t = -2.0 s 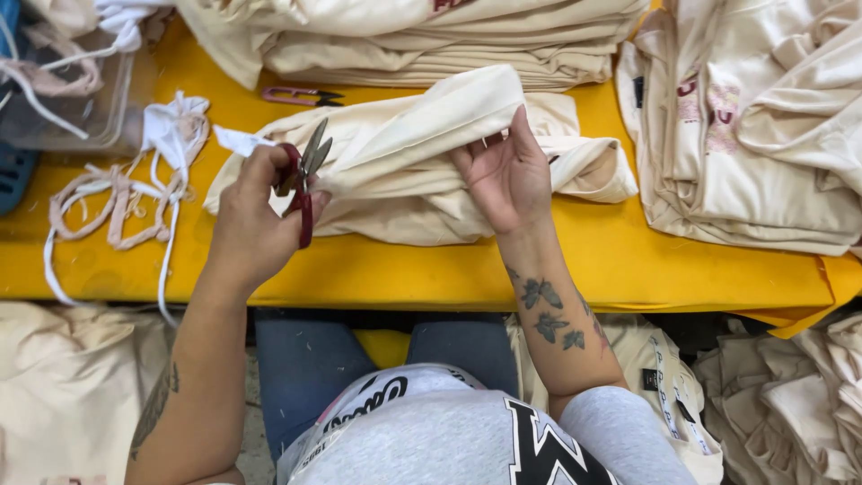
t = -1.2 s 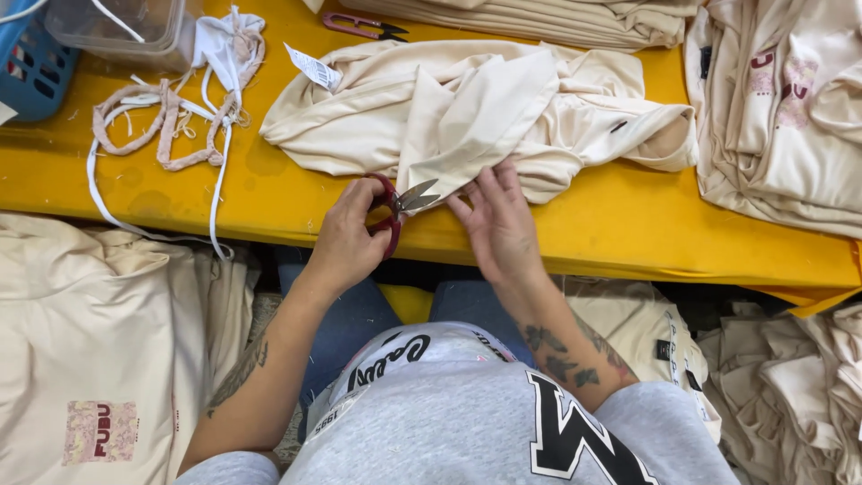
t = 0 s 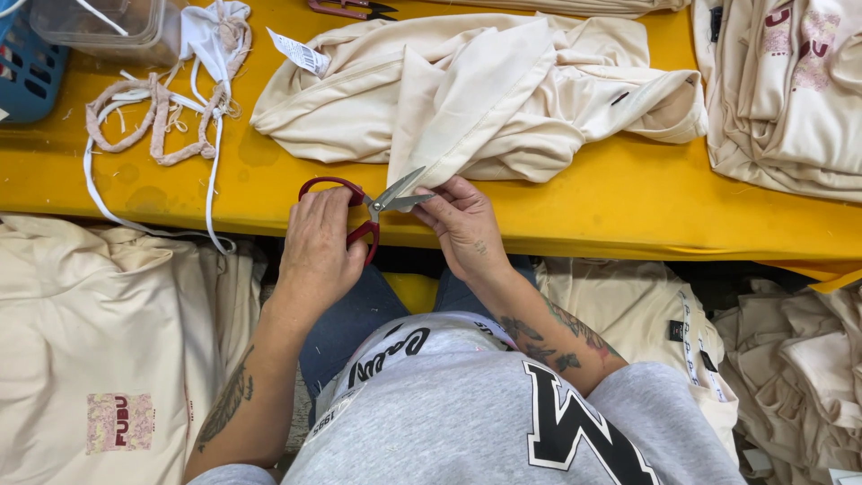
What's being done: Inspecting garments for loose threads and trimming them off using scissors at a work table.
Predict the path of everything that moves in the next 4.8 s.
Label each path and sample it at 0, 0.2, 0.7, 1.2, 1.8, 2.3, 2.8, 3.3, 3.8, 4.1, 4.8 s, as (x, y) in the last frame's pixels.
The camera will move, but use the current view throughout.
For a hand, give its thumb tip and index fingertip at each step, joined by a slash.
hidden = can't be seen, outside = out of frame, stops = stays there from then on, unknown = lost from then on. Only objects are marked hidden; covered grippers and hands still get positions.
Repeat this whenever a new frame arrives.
red-handled scissors: (370, 207) (369, 206) (369, 207) (366, 203) (375, 203) (372, 204) (374, 200) (381, 195) (378, 195) (375, 189) (381, 187)
right hand: (415, 193)/(420, 173) (413, 195)/(417, 175) (412, 194)/(415, 174) (429, 177)/(435, 158) (414, 190)/(420, 169) (443, 161)/(444, 143) (430, 178)/(437, 156) (419, 184)/(426, 162) (428, 174)/(432, 154) (442, 155)/(447, 137) (419, 173)/(424, 154)

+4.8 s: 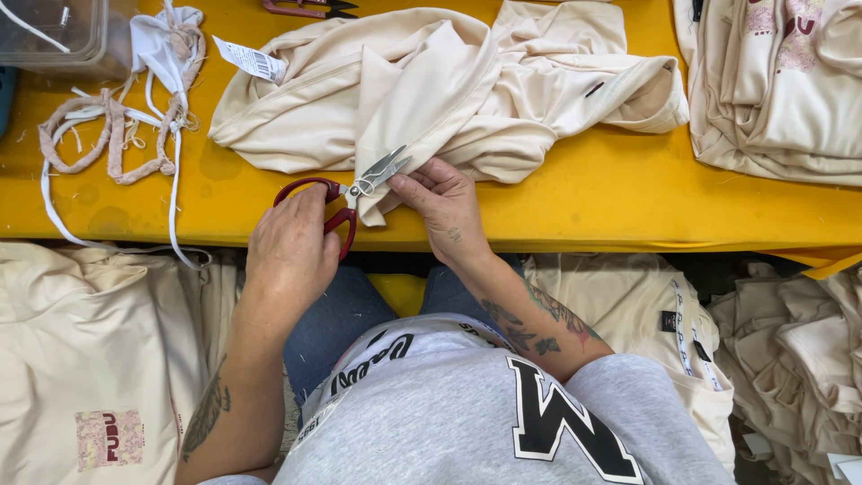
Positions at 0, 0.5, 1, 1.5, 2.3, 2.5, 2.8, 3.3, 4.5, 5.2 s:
red-handled scissors: (347, 194) (347, 195) (352, 185) (356, 182) (232, 149) (156, 135) (130, 126) (102, 173) stops
cream T-shirt: (442, 97) (442, 97) (442, 97) (443, 95) (457, 110) (479, 118) (486, 123) (524, 157) (501, 173) (456, 166)
left hand: (327, 235)/(324, 190) (324, 240)/(322, 196) (327, 225)/(325, 174) (326, 227)/(329, 184) (247, 186)/(220, 147) (186, 166)/(148, 150) (209, 125)/(182, 97) (255, 124)/(257, 111) (235, 197)/(231, 195) (174, 162)/(167, 158)
right hand: (383, 179)/(388, 159) (409, 156)/(412, 137) (408, 159)/(414, 139) (398, 164)/(404, 145) (571, 166)/(567, 121) (733, 129)/(714, 109) (741, 144)/(734, 147) (821, 203)/(814, 201) (750, 161)/(749, 168) (521, 193)/(524, 144)

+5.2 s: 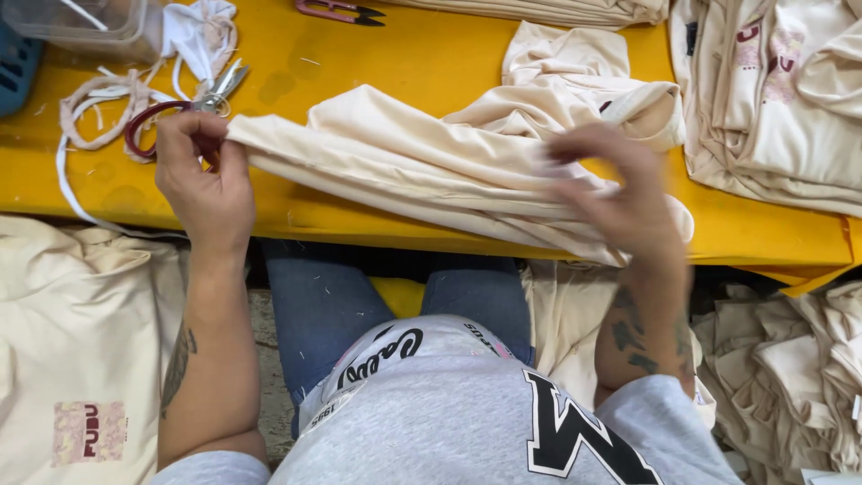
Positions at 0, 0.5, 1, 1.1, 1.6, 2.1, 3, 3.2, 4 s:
red-handled scissors: (195, 110) (195, 110) (195, 110) (195, 110) (195, 110) (204, 110) (346, 128) (383, 131) (391, 129)
cream T-shirt: (485, 162) (469, 148) (429, 139) (447, 149) (452, 148) (452, 142) (478, 136) (492, 132) (496, 131)
left hand: (221, 138)/(216, 131) (153, 67)/(101, 15) (281, 134)/(283, 110) (290, 150)/(297, 132) (285, 184)/(284, 171) (204, 153)/(186, 124) (323, 173)/(310, 118) (345, 175)/(349, 123) (350, 170)/(356, 126)
right hand: (551, 185)/(557, 141) (252, 83)/(275, 113) unknown

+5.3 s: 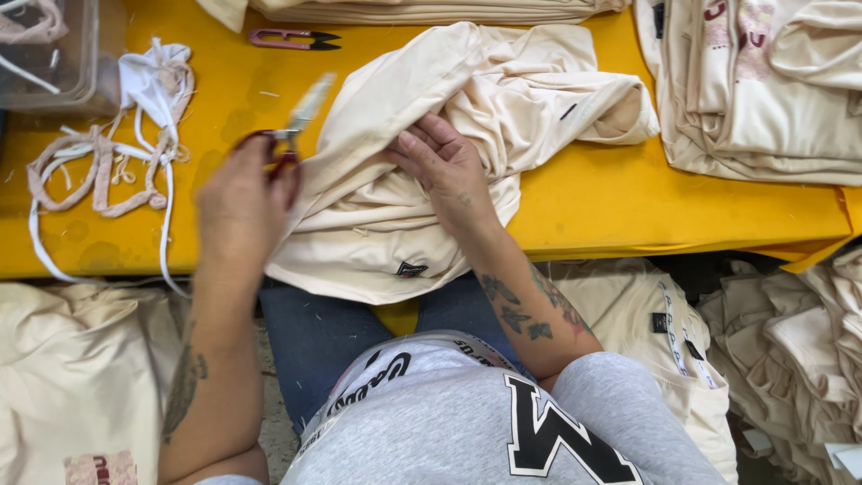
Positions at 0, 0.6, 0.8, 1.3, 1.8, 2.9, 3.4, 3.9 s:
red-handled scissors: (285, 139) (182, 170) stops
cream T-shirt: (438, 145) (446, 167) (463, 190) (434, 159) (414, 145) (414, 158) stops
left hand: (285, 173)/(268, 143) (350, 189)/(326, 151) (307, 193)/(313, 179) (269, 162)/(246, 137) (487, 181)/(471, 119) (327, 98)/(315, 64) (321, 133)/(318, 123) (268, 144)/(261, 124)
right hand: (403, 136)/(405, 109) (666, 110)/(670, 103) outside (647, 80)/(678, 61) (572, 64)/(584, 68) (484, 145)/(483, 139) (465, 98)/(442, 84) (408, 127)/(454, 70)

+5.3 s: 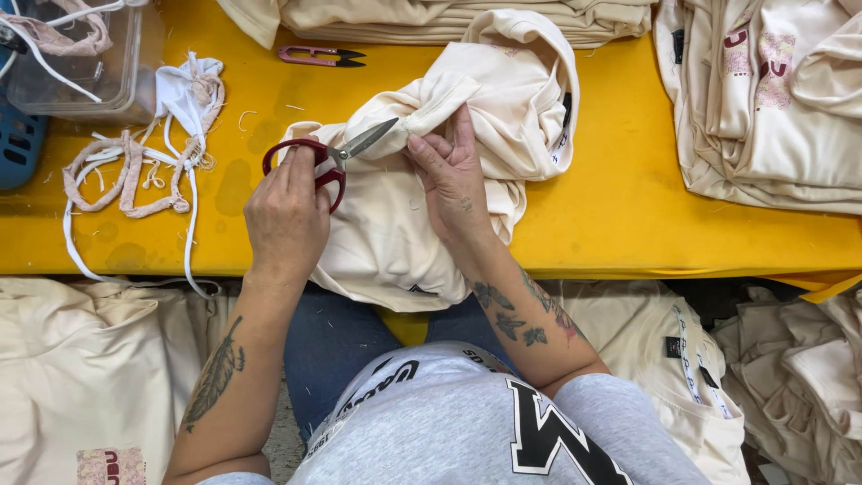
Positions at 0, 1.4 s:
red-handled scissors: (330, 159) (346, 176)
left hand: (313, 188)/(310, 145) (323, 212)/(329, 169)
right hand: (414, 139)/(460, 94) (403, 153)/(454, 92)

